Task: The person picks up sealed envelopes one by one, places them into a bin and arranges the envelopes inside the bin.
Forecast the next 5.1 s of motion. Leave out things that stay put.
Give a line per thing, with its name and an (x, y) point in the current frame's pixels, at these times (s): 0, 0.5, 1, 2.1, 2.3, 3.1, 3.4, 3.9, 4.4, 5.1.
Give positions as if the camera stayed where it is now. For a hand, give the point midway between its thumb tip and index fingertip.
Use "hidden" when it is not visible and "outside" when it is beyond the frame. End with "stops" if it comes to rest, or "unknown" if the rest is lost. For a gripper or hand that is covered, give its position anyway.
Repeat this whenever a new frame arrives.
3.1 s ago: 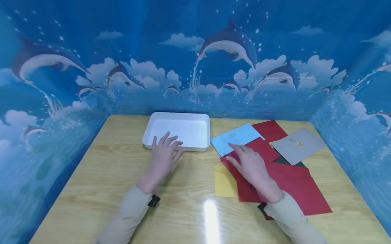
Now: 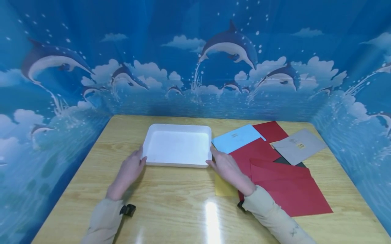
white plastic tray: (178, 146) (177, 149) (178, 153) (185, 158) stops
left hand: (142, 152) (141, 156) (141, 160) (148, 166) (148, 167) (162, 164) (169, 171) (165, 176) stops
right hand: (208, 154) (208, 159) (210, 164) (219, 169) (219, 170) (221, 170) (221, 170) (221, 170) (230, 168) (282, 181)

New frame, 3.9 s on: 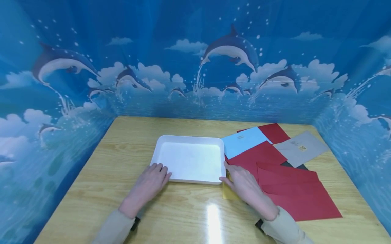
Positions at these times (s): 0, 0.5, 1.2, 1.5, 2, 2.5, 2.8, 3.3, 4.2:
red envelope: (302, 201) (302, 201) (302, 201) (298, 201) (298, 202) (289, 190) (276, 178) (256, 167) (214, 145)
right hand: (222, 171) (231, 169) (283, 182) (287, 192) (287, 190) (283, 172) (271, 160) (252, 149) (213, 126)

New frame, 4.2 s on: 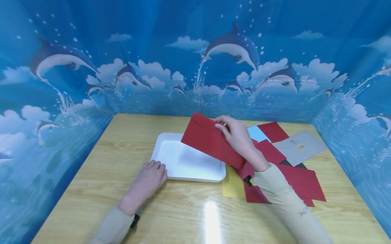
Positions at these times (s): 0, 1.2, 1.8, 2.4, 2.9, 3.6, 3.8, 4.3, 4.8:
red envelope: (216, 143) (193, 156) (191, 165) stops
right hand: (214, 125) (187, 141) (188, 152) (196, 151) (220, 149) (269, 154) (279, 160) (282, 171) (281, 172)

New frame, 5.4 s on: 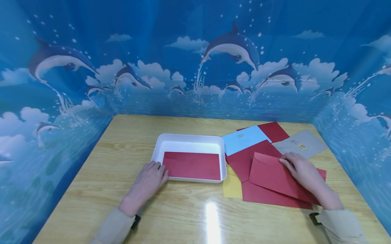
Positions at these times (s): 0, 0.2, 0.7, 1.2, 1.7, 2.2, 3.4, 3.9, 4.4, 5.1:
red envelope: (286, 178) (288, 174) (287, 169) (278, 160) (258, 151) (229, 147) (193, 163) stops
right hand: (280, 163) (280, 160) (279, 155) (270, 147) (251, 137) (223, 134) (192, 152) (198, 154) (221, 144) (249, 151)

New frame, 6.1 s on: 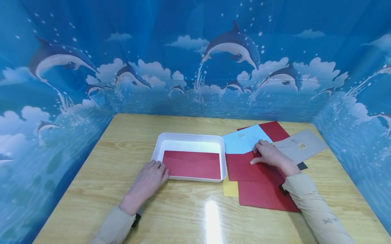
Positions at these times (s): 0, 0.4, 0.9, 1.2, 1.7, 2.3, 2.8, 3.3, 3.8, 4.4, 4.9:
red envelope: (256, 165) (257, 167) (257, 164) (260, 161) (264, 149) (239, 141) (206, 140) (196, 152) (193, 163) stops
right hand: (253, 159) (255, 160) (252, 153) (253, 148) (259, 136) (236, 128) (210, 128) (197, 141) (195, 152) (211, 155) (240, 158)

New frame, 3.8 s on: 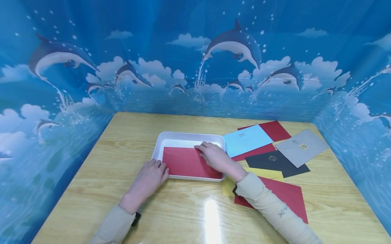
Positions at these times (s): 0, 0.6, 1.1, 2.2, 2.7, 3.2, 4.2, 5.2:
red envelope: (270, 195) (270, 195) (270, 195) (269, 195) (269, 193) (270, 186) (258, 163) (203, 142)
right hand: (196, 151) (212, 155) (240, 157) (265, 185) (265, 181) (262, 170) (250, 149) (207, 133)

